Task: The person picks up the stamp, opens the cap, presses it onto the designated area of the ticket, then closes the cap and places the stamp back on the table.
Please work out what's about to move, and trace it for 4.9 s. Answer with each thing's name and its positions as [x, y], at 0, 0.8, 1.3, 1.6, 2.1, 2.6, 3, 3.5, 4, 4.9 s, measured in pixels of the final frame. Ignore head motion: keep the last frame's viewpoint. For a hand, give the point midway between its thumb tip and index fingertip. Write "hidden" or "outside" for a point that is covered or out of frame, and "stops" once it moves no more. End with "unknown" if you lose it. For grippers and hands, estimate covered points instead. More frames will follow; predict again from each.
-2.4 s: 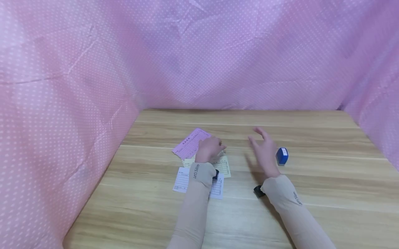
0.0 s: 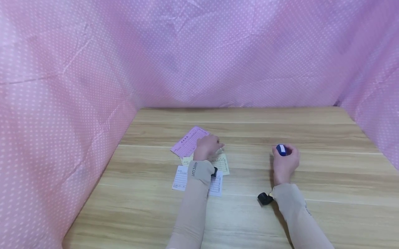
left hand: [221, 144] [221, 144] [211, 135] [202, 136] [186, 141] [177, 144] [174, 147] [173, 150] [174, 152] [168, 140]

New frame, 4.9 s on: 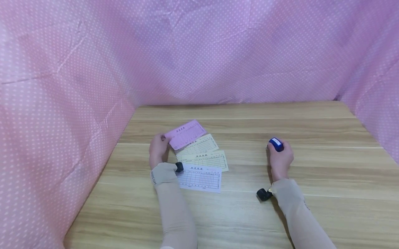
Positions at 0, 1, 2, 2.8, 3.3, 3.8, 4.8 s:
pink paper ticket: [185, 135] [202, 134] [226, 147] [228, 153] [229, 154] stops
left hand: [166, 138] [183, 136] [207, 144] [206, 148] [207, 148] [208, 147] [217, 142]

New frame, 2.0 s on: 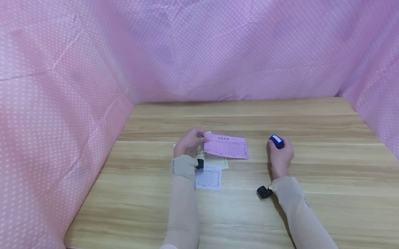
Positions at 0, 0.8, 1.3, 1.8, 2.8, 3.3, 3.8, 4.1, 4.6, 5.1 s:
blue stamp: [276, 142] [277, 141] [277, 141] [276, 141] [273, 140] [264, 139] [256, 140] [254, 140] [252, 142] [251, 142]
translucent grey stamp cap: hidden hidden hidden hidden hidden [257, 142] [249, 144] [247, 144] [244, 145] [242, 144]
pink paper ticket: [226, 146] [227, 152] [229, 153] stops
left hand: [207, 142] [206, 146] [207, 146] [207, 145] [217, 139] [226, 140] [228, 140] [230, 140] [238, 144] [243, 146]
right hand: [276, 138] [276, 138] [276, 137] [276, 137] [273, 135] [264, 134] [256, 137] [255, 137] [251, 139] [250, 140]

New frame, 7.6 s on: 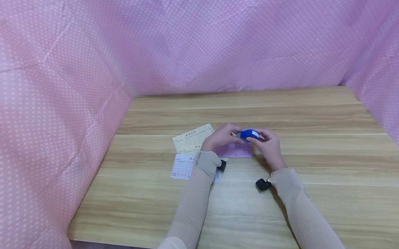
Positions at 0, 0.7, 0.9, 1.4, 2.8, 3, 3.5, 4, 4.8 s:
translucent grey stamp cap: [239, 135] [237, 134] [237, 134] [231, 133] [193, 130] [188, 131] [175, 135] [171, 138] [166, 140]
left hand: [246, 140] [242, 137] [241, 137] [235, 136] [196, 131] [190, 132] [176, 136] [171, 138] [166, 142]

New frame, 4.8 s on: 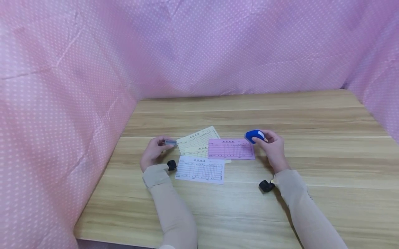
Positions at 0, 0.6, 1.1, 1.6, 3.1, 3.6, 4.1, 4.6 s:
white paper ticket: [200, 169] [200, 169] [200, 169] [200, 169] [207, 175] [208, 175] [209, 176] [211, 179]
left hand: [170, 144] [169, 146] [170, 146] [177, 134] [233, 143] [227, 148] [224, 148] [225, 150]

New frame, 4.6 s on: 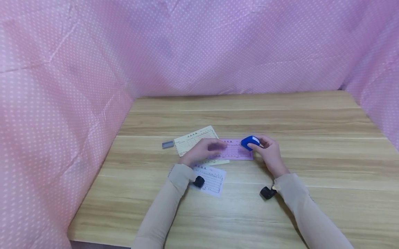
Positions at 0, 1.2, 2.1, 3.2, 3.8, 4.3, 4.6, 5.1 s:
blue stamp: [251, 142] [249, 150] stops
right hand: [248, 141] [246, 149] [244, 151] stops

